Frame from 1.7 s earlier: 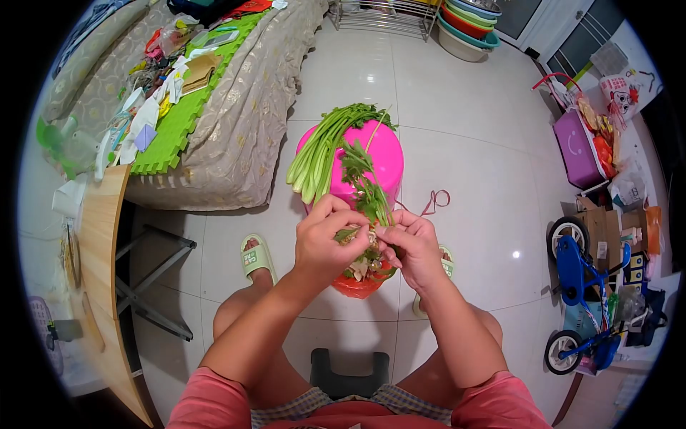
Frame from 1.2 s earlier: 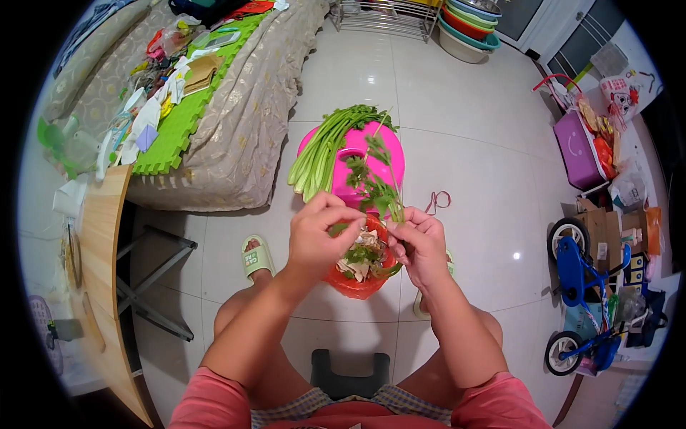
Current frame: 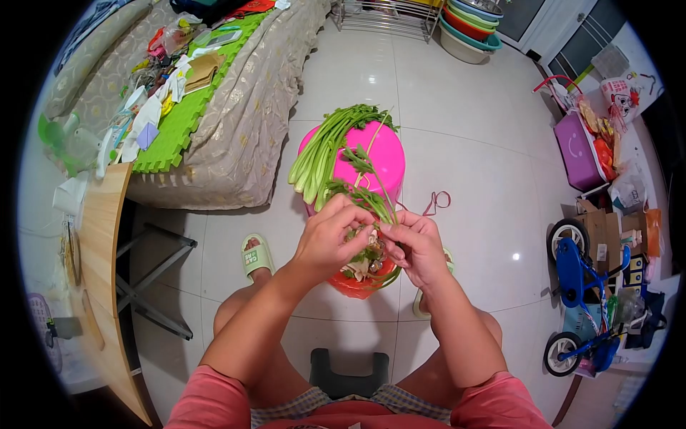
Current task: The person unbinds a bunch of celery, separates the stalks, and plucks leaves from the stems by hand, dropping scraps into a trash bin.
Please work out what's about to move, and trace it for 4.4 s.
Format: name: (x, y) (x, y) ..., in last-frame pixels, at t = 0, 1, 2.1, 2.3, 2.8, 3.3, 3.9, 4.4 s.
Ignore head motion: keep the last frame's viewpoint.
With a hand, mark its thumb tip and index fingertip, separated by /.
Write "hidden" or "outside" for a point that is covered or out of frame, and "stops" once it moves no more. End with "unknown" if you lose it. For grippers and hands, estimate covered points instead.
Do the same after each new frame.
handful of leafy celery stalks: (383, 210) (393, 211) (406, 204) (401, 201) (396, 199) (402, 199) (400, 203) (395, 203)
left hand: (368, 232)/(369, 221) (362, 219)/(366, 209) (383, 246)/(381, 244) (377, 231)/(365, 220) (359, 215)/(353, 205) (362, 226)/(364, 210) (364, 228)/(363, 221) (361, 226)/(357, 223)
right hand: (386, 225)/(388, 228) (400, 210)/(392, 214) (387, 221)/(382, 216) (385, 226)/(384, 223) (375, 226)/(378, 224) (385, 220)/(385, 217) (376, 228)/(375, 224) (374, 228)/(372, 225)

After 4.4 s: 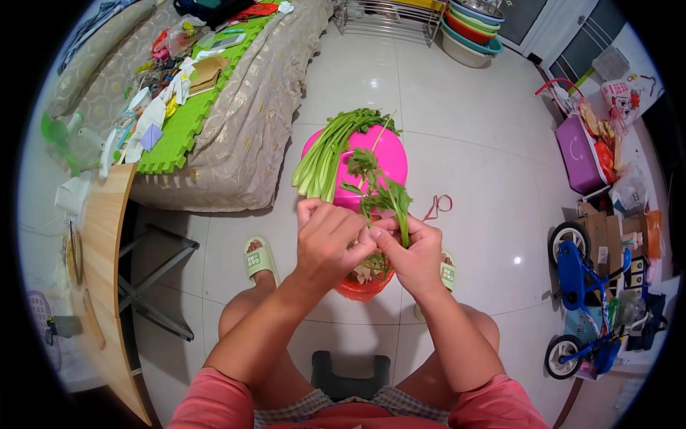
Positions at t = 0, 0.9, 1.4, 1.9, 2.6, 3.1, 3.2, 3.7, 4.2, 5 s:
handful of leafy celery stalks: (398, 206) (399, 206) (417, 201) (403, 206) (405, 211) (422, 203) (422, 202) (405, 209) (402, 212) (420, 222)
left hand: (365, 228)/(361, 225) (342, 209)/(337, 206) (356, 220)/(355, 208) (365, 227)/(365, 216) (374, 231)/(375, 223) (358, 234)/(361, 228) (359, 237)/(363, 228) (358, 216)/(357, 204) (373, 233)/(372, 220) (375, 235)/(372, 226)
right hand: (377, 230)/(375, 228) (382, 226)/(382, 227) (399, 215)/(394, 218) (387, 223)/(381, 225) (388, 227)/(385, 230) (406, 214)/(404, 218) (407, 213)/(405, 218) (400, 223)/(391, 224) (386, 233)/(382, 234) (401, 243)/(397, 246)

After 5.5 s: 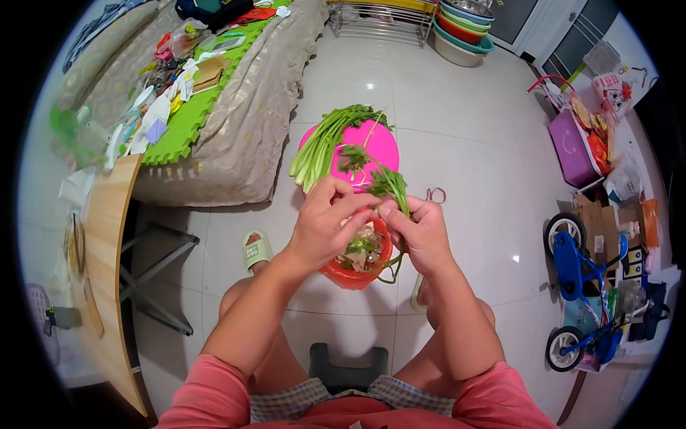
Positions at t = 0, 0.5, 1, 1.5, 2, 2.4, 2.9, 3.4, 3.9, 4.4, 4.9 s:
handful of leafy celery stalks: (396, 193) (382, 190) (386, 187) (381, 189) (451, 163) (417, 186) (425, 174) (430, 179) (415, 176) (372, 188) (391, 184)
single thin celery stalk: hidden hidden hidden hidden (385, 231) (380, 199) (418, 156) (367, 145) stops
left hand: (362, 213)/(373, 198) (351, 211)/(359, 199) (339, 193)/(343, 185) (363, 202)/(367, 196) (378, 276)/(385, 257) (382, 174)/(389, 175) (387, 206)/(391, 207) (355, 173)/(354, 172) (373, 178)/(373, 178) (362, 192)/(366, 192) (356, 193)/(357, 190)
right hand: (385, 208)/(376, 213) (372, 208)/(364, 213) (374, 202)/(368, 207) (364, 208)/(362, 207) (438, 164)/(435, 162) (401, 190)/(391, 191) (404, 179)/(397, 175) (418, 176)/(407, 175) (415, 174)/(391, 181) (372, 194)/(353, 219) (376, 194)/(375, 193)

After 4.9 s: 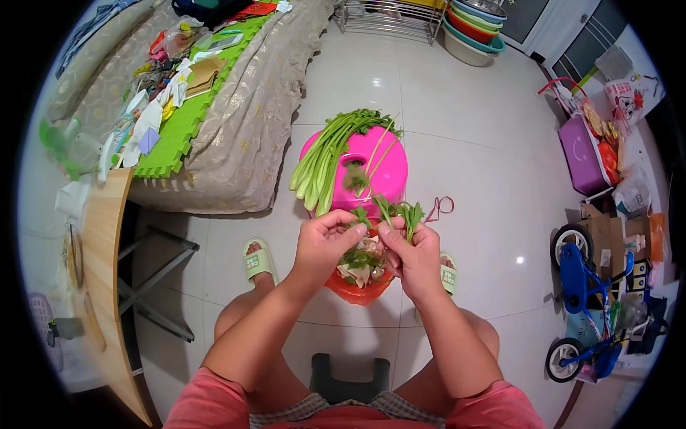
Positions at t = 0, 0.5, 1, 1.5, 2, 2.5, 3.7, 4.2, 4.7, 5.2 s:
handful of leafy celery stalks: (402, 218) (398, 221) (412, 219) (409, 220) (402, 222) (402, 223) (397, 222) (395, 224) (401, 224) (375, 233)
left hand: (362, 228)/(363, 223) (364, 233)/(360, 228) (360, 237)/(359, 234) (371, 237)/(373, 218) (370, 235)/(365, 233) (362, 236)/(359, 228) (361, 233)/(364, 223) (369, 243)/(369, 235) (351, 233)/(349, 228) (361, 219)/(372, 222)
right hand: (384, 230)/(383, 227) (379, 230)/(379, 227) (396, 225)/(394, 225) (395, 226)/(392, 229) (385, 231)/(383, 230) (384, 232)/(382, 231) (391, 226)/(383, 235) (388, 229)/(382, 238) (392, 230)/(385, 236) (376, 242)/(364, 252)

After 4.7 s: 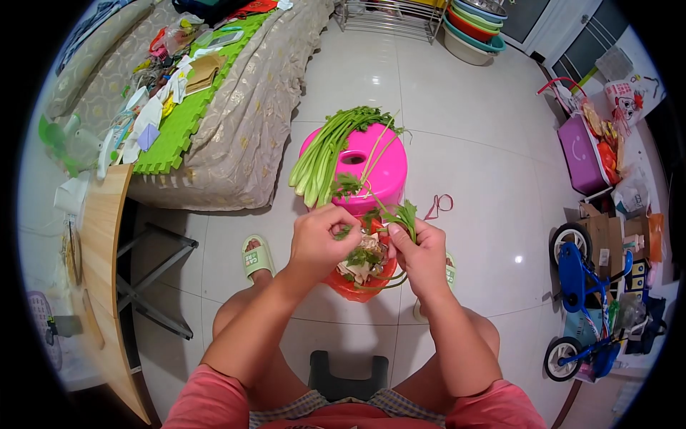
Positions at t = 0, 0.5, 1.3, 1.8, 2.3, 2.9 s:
handful of leafy celery stalks: (401, 220) (375, 229) (399, 222) (391, 222) stops
left hand: (351, 229)/(349, 223) (361, 215)/(371, 217) (389, 257)/(398, 268) (372, 227)/(374, 223) (370, 229)/(371, 221) (368, 237)/(367, 231)
right hand: (392, 226)/(385, 232) (376, 238)/(363, 248) (391, 231)/(381, 233) (378, 234)/(375, 236) (386, 232)/(381, 232) (379, 237)/(376, 234)

